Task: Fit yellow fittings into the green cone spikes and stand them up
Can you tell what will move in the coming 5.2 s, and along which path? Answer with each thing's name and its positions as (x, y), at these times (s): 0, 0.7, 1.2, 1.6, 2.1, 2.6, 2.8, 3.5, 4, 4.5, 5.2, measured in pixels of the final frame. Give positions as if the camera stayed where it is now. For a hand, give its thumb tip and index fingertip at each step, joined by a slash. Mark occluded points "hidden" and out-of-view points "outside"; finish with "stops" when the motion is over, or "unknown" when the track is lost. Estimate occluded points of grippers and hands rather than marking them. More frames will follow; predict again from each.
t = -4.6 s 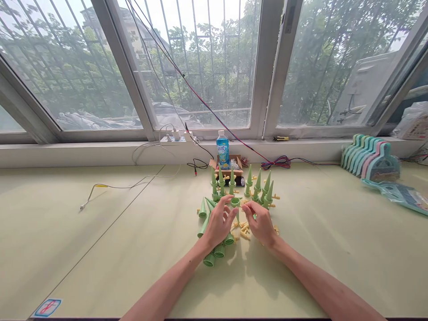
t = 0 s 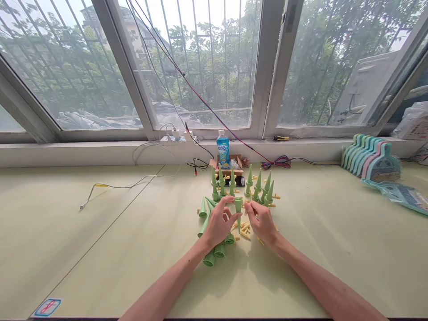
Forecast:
left hand: (240, 212)/(235, 201) (227, 199)/(233, 204) (231, 202)/(234, 204) (234, 205)/(235, 204) (238, 211)/(236, 203) (238, 211)/(235, 201) (238, 211)/(236, 202) (234, 204)/(236, 205) (236, 206)/(236, 205) (238, 209)/(236, 202) (238, 211)/(236, 203)
right hand: (246, 205)/(252, 217) (244, 207)/(239, 210) (243, 207)/(239, 211) (243, 207)/(243, 216) (244, 206)/(248, 217) (245, 205)/(248, 217) (246, 205)/(249, 217) (244, 206)/(242, 212) (244, 206)/(244, 213) (245, 206)/(249, 217) (245, 205)/(250, 218)

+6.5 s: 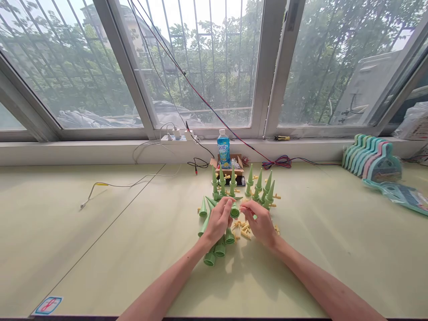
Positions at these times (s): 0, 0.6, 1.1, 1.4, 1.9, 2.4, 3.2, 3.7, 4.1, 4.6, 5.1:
left hand: (232, 201)/(236, 205) (233, 204)/(236, 205) (239, 211)/(238, 201) (239, 213)/(238, 201) (239, 211)/(236, 204) (234, 204)/(235, 204) (240, 210)/(236, 204) (240, 212)/(237, 203) (241, 213)/(238, 204) (240, 213)/(238, 205) (229, 201)/(235, 204)
right hand: (244, 208)/(240, 212) (243, 207)/(242, 214) (245, 206)/(248, 217) (245, 205)/(250, 218) (246, 205)/(249, 218) (245, 206)/(243, 212) (246, 206)/(249, 217) (247, 206)/(255, 218) (248, 206)/(255, 218) (247, 206)/(255, 218) (247, 206)/(246, 214)

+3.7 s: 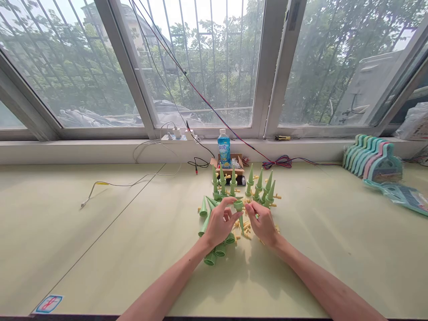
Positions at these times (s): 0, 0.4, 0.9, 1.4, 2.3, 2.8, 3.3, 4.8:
left hand: (241, 212)/(237, 203) (241, 213)/(238, 204) (240, 213)/(239, 205) (229, 200)/(235, 203) (241, 212)/(240, 204) (241, 214)/(248, 205) (234, 204)/(234, 206) (242, 214)/(241, 207)
right hand: (247, 206)/(255, 218) (248, 205)/(255, 218) (247, 205)/(255, 218) (247, 206)/(247, 214) (245, 206)/(249, 218) (246, 205)/(254, 218) (248, 204)/(247, 213) (248, 205)/(255, 218)

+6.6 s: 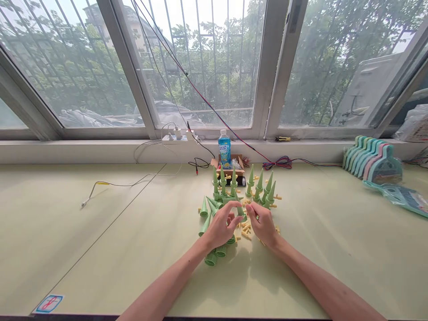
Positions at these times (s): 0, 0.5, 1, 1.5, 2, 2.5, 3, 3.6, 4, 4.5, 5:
left hand: (241, 216)/(243, 209) (239, 216)/(247, 213) (237, 204)/(237, 205) (235, 202)/(233, 210) (236, 203)/(234, 209) (238, 208)/(235, 206) (240, 210)/(237, 205) (230, 198)/(232, 217) (233, 201)/(236, 222) (236, 203)/(238, 220) (240, 210)/(240, 212)
right hand: (248, 206)/(256, 219) (248, 205)/(253, 219) (249, 205)/(249, 215) (244, 208)/(242, 213) (244, 209)/(245, 218) (244, 208)/(250, 220) (244, 207)/(250, 219) (246, 208)/(245, 215) (245, 209)/(246, 218) (246, 208)/(248, 218) (247, 206)/(252, 218)

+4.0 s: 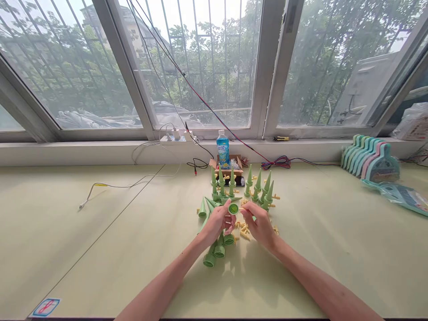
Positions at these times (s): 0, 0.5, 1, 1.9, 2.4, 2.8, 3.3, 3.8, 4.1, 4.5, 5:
green cone spike: (233, 209) (235, 211) (238, 207) (237, 207) (236, 210) (237, 213) (238, 214) (238, 214) (237, 216) (233, 218) (234, 219)
left hand: (231, 201)/(234, 223) (234, 203)/(236, 220) (239, 210)/(239, 212) (238, 211)/(241, 205) (237, 203)/(237, 210) (237, 206)/(236, 206) (239, 210)/(239, 203) (239, 210)/(240, 202) (238, 208)/(240, 202) (238, 208)/(244, 206) (239, 209)/(244, 207)
right hand: (244, 209)/(245, 219) (244, 208)/(247, 218) (245, 207)/(251, 218) (246, 205)/(249, 217) (245, 206)/(246, 216) (244, 207)/(247, 219) (244, 205)/(249, 220) (244, 205)/(249, 220) (241, 209)/(248, 223) (241, 212)/(239, 211) (243, 213)/(240, 217)

